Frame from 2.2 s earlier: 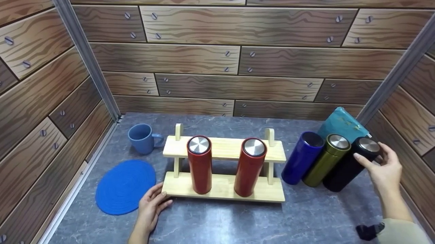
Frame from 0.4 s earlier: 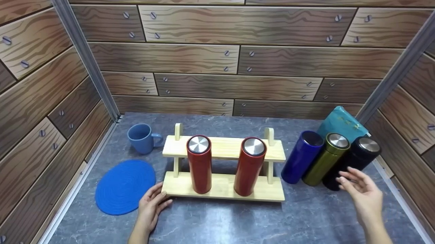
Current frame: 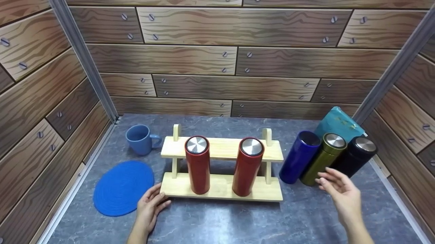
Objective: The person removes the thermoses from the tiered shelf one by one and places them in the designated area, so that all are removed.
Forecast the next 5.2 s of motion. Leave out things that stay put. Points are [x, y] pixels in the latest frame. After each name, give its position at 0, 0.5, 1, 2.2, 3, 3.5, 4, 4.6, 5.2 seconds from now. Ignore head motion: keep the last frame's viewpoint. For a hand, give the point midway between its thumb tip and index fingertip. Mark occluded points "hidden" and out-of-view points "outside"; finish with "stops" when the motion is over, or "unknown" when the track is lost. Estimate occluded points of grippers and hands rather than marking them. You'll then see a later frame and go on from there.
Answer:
red thermos with silver lid: [247, 167] [247, 167] [247, 167] [247, 167] [249, 168] [258, 174] [276, 177] [301, 176] [307, 177]
right hand: [327, 177] [308, 176] [290, 172] [261, 156] [258, 156] [270, 161] [290, 163] [317, 164] [323, 166]

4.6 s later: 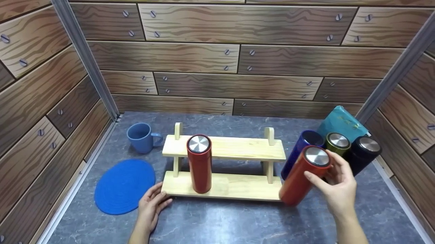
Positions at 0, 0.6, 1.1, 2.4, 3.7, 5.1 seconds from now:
right hand: [321, 164] [326, 166] [324, 166] [331, 176] [309, 182] [242, 164]

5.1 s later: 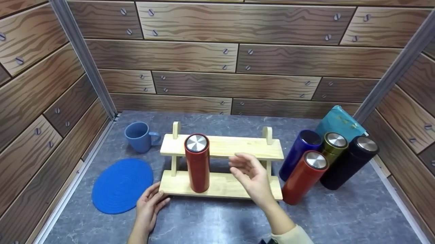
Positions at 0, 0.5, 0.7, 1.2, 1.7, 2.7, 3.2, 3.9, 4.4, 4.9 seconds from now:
red thermos with silver lid: [198, 163] [198, 163] [198, 163] [198, 163] [200, 164] [219, 171] [236, 178] [265, 186] [290, 193] [319, 197]
right hand: [240, 164] [222, 156] [217, 153] [208, 150] [208, 151] [231, 159] [250, 166] [281, 177] [309, 183] [340, 190]

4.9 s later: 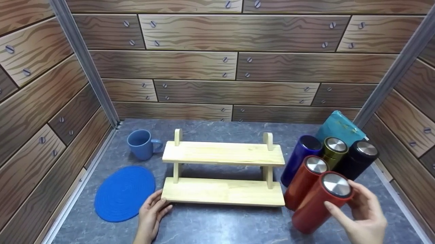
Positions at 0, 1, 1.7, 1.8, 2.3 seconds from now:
red thermos with silver lid: [321, 203] [339, 193] [334, 187] stops
right hand: [341, 194] [359, 184] [352, 177] stops

